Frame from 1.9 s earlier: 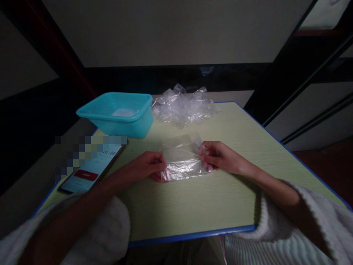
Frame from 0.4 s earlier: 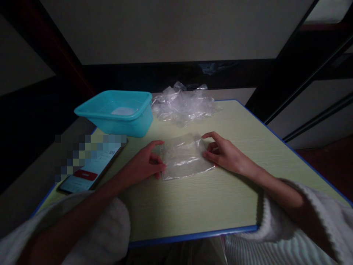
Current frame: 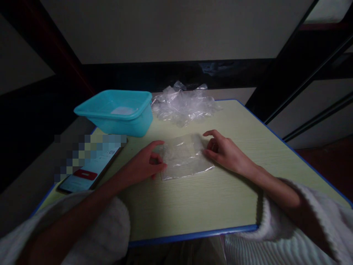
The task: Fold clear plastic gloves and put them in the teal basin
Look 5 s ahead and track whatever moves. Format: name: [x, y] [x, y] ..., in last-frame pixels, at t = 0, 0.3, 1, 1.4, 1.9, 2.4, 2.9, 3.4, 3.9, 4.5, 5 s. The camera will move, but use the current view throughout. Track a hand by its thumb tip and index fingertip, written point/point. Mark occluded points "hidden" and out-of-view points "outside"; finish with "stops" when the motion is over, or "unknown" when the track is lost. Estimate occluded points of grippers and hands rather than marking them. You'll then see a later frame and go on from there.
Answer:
left hand: [168, 167]/[166, 146] [167, 162]/[163, 144] [168, 160]/[169, 146] [166, 162]/[173, 147] [165, 162]/[173, 147] [164, 155]/[167, 143] [178, 174]/[183, 155] [180, 186]/[182, 157] [182, 188]/[186, 156] [189, 206]/[198, 172] [187, 200]/[195, 165]
right hand: [204, 151]/[202, 138] [202, 150]/[197, 141] [198, 148]/[199, 133] [195, 146]/[195, 131] [194, 145]/[194, 126] [203, 136]/[196, 129] [190, 165]/[182, 147] [193, 173]/[185, 146] [200, 162]/[189, 137] [205, 173]/[190, 145] [208, 176]/[190, 146]

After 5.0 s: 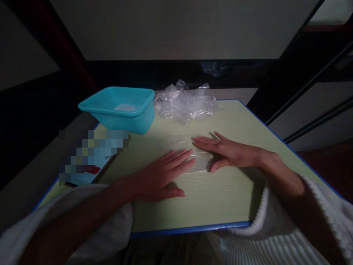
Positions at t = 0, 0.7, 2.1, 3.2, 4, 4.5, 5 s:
clear plastic glove: [189, 151] [185, 156] [184, 155] [184, 156] [185, 157] [185, 156] [183, 153]
left hand: [186, 196]/[195, 161] [174, 173]/[179, 151] [164, 170]/[178, 157] [167, 174]/[178, 157] [178, 204]/[187, 161] [177, 203]/[185, 163] [182, 208]/[191, 168]

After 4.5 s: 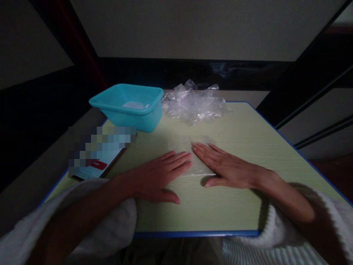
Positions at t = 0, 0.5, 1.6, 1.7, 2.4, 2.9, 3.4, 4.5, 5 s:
clear plastic glove: [193, 158] [191, 155] [194, 157] [194, 157] [193, 156] [195, 151] [200, 151] [191, 170] [188, 170]
left hand: [184, 205]/[192, 165] [188, 212]/[198, 171] [179, 177]/[185, 169] [180, 176]/[186, 170] [181, 174]/[187, 168] [180, 168]/[183, 169] [174, 152]/[180, 154] unknown
right hand: [204, 189]/[192, 150] [201, 192]/[191, 151] [219, 176]/[219, 175] [218, 173]/[218, 176] [215, 167]/[214, 170] [219, 156]/[216, 162] [231, 144]/[224, 149] [206, 147]/[210, 152] [206, 146]/[208, 142]

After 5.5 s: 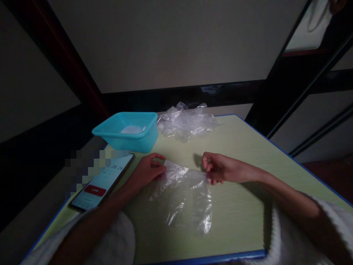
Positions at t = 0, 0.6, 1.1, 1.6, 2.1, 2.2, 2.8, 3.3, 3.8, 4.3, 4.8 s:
clear plastic glove: [184, 195] [182, 197] [184, 200] [187, 196] [189, 179] stops
left hand: [168, 167]/[166, 162] [171, 163]/[167, 151] [177, 164]/[173, 150] [176, 164]/[172, 151] [162, 160]/[163, 146] [159, 160]/[161, 145] [169, 173]/[176, 160] [170, 172]/[176, 161] stops
right hand: [208, 179]/[206, 169] [206, 189]/[210, 179] [191, 174]/[185, 166] [191, 171]/[184, 166] [205, 164]/[195, 156] [210, 162]/[197, 154] [215, 185]/[209, 185] [212, 177]/[207, 181] [221, 196]/[203, 176] [219, 192]/[196, 176] [218, 187]/[196, 176]

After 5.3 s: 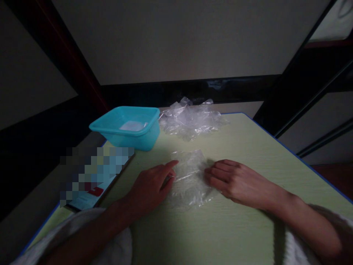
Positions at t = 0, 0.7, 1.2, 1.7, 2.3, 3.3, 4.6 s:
clear plastic glove: [191, 180] [192, 180] [193, 179] [192, 167] [192, 163] [195, 174] [197, 174]
left hand: [171, 176]/[179, 165] [171, 178]/[180, 166] [168, 181]/[180, 170] [167, 186]/[175, 160] [172, 173]/[170, 154] [179, 166]/[182, 161] [177, 169]/[182, 170]
right hand: [212, 182]/[207, 181] [215, 182]/[207, 183] [217, 183]/[213, 188] [210, 169]/[217, 177] [209, 163]/[206, 152] [213, 169]/[207, 157] [216, 166]/[212, 160]

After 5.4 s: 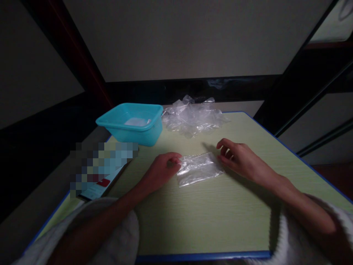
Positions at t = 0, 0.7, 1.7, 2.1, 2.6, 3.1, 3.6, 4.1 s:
left hand: [178, 165]/[182, 161] [182, 167]/[185, 154] [183, 167]/[188, 156] [182, 166]/[189, 160] [182, 165]/[188, 161] [182, 164]/[188, 159] [181, 164]/[186, 149] [180, 164]/[185, 150]
right hand: [219, 157]/[216, 154] [204, 167]/[200, 167] [202, 167]/[198, 166] [204, 166]/[197, 166] [206, 165]/[198, 164] [206, 166]/[197, 168] [207, 165]/[197, 165] [207, 154]/[204, 155]

